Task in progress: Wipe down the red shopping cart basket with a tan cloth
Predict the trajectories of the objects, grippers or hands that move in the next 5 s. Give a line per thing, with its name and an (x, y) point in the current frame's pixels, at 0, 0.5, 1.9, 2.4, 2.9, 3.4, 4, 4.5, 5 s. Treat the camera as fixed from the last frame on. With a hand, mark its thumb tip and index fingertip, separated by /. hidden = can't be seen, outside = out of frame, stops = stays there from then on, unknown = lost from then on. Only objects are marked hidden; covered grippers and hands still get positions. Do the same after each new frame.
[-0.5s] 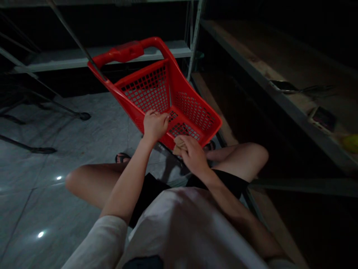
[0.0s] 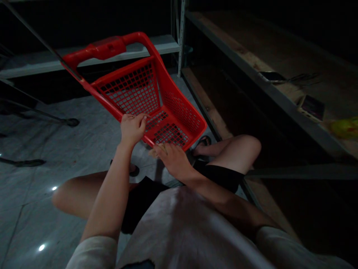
red shopping cart: (148, 101) (145, 100) (129, 92) (130, 90) (121, 93) (111, 96) (103, 95) (119, 91) (131, 87)
tan cloth: (159, 151) (192, 129) (133, 135) (164, 110) (146, 106) (136, 104) (112, 118) (143, 97) (137, 97)
left hand: (145, 117)/(149, 117) (149, 118)/(150, 124) (130, 115)/(137, 109) (127, 122)/(118, 99) (109, 118)/(114, 109) (131, 127)/(131, 128) (103, 126)/(106, 129) (118, 128)/(122, 122) (110, 116)/(112, 115)
right hand: (160, 155)/(153, 146) (198, 129)/(191, 123) (138, 134)/(130, 130) (168, 106)/(161, 106) (152, 106)/(144, 101) (140, 99)/(134, 100) (115, 115)/(109, 116) (147, 96)/(140, 97) (141, 106)/(131, 102)

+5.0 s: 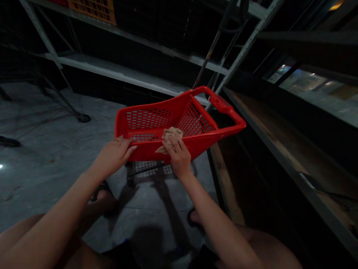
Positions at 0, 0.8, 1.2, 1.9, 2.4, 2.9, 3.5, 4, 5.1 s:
red shopping cart: (171, 129) (179, 138) (179, 137) (174, 127) (174, 124) (171, 117) (180, 116) stops
tan cloth: (171, 139) (229, 151) (218, 154) (178, 145) (196, 141) (185, 131) (189, 133) (186, 135) (189, 138)
left hand: (136, 147)/(136, 144) (148, 150)/(157, 136) (149, 152)/(156, 136) (148, 146)/(153, 132) (148, 133)/(149, 130) (159, 130)/(153, 134) (168, 132)/(162, 136) (169, 133)/(163, 137) (166, 132)/(161, 136)
right hand: (170, 149)/(163, 141) (214, 161)/(216, 155) (208, 157)/(216, 150) (173, 152)/(169, 143) (189, 140)/(193, 141) (181, 129)/(183, 128) (188, 131)/(187, 128) (188, 132)/(185, 131) (195, 133)/(194, 132)

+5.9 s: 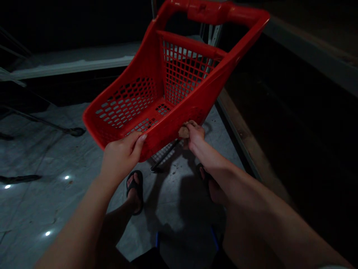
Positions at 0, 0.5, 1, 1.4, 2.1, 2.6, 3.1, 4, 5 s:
red shopping cart: (162, 101) (162, 101) (161, 102) (160, 102) (158, 102) (147, 95) (145, 96) (127, 107) (122, 173)
tan cloth: (185, 133) (171, 145) (160, 150) (179, 133) (214, 91) (179, 124) (195, 109) (171, 119) (264, 237)
left hand: (144, 136)/(143, 139) (146, 137)/(146, 138) (146, 136)/(145, 139) (145, 136)/(145, 140) (123, 132)/(123, 141) (140, 111)/(140, 106) (142, 118)/(139, 110) (105, 130)/(111, 133) (119, 193)/(147, 167)
right hand: (184, 126)/(187, 124) (177, 134)/(179, 131) (155, 150)/(157, 147) (176, 131)/(180, 128) (208, 94)/(210, 94) (169, 135)/(163, 135) (195, 112)/(192, 101) (178, 109)/(169, 97) (260, 244)/(223, 198)

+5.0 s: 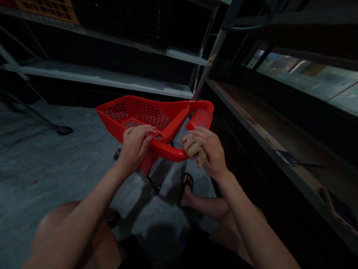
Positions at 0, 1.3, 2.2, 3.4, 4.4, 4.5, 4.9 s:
red shopping cart: (157, 131) (158, 132) (169, 131) (176, 131) (165, 124) (164, 124) (159, 121)
tan cloth: (194, 147) (206, 118) (209, 137) (216, 119) (184, 142) (184, 140) (189, 115)
left hand: (153, 139)/(159, 137) (112, 120)/(122, 136) (165, 116)/(160, 122) (177, 142)/(166, 135) unknown
right hand: (193, 149)/(186, 139) (205, 126)/(197, 125) (217, 142)/(209, 127) (217, 122)/(213, 117) (176, 139)/(184, 126) (176, 139)/(183, 125) (187, 120)/(180, 115)

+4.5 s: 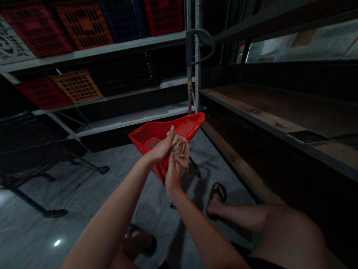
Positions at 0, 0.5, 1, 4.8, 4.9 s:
red shopping cart: (165, 144) (161, 143) (152, 156) (154, 162) (153, 161)
tan cloth: (181, 152) (182, 131) (176, 145) hidden hidden
right hand: (173, 153)/(178, 140) (181, 135)/(176, 133) (174, 152)/(166, 140) (163, 153)/(168, 158) (163, 153)/(168, 158)

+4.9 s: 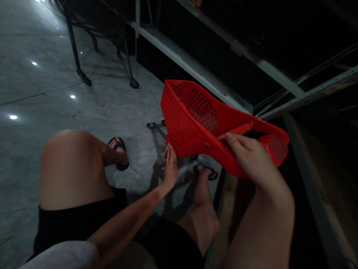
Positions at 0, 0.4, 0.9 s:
tan cloth: hidden (193, 148) (257, 147)
right hand: (226, 133)/(218, 140) (236, 128)/(223, 131) (264, 128)/(245, 122)

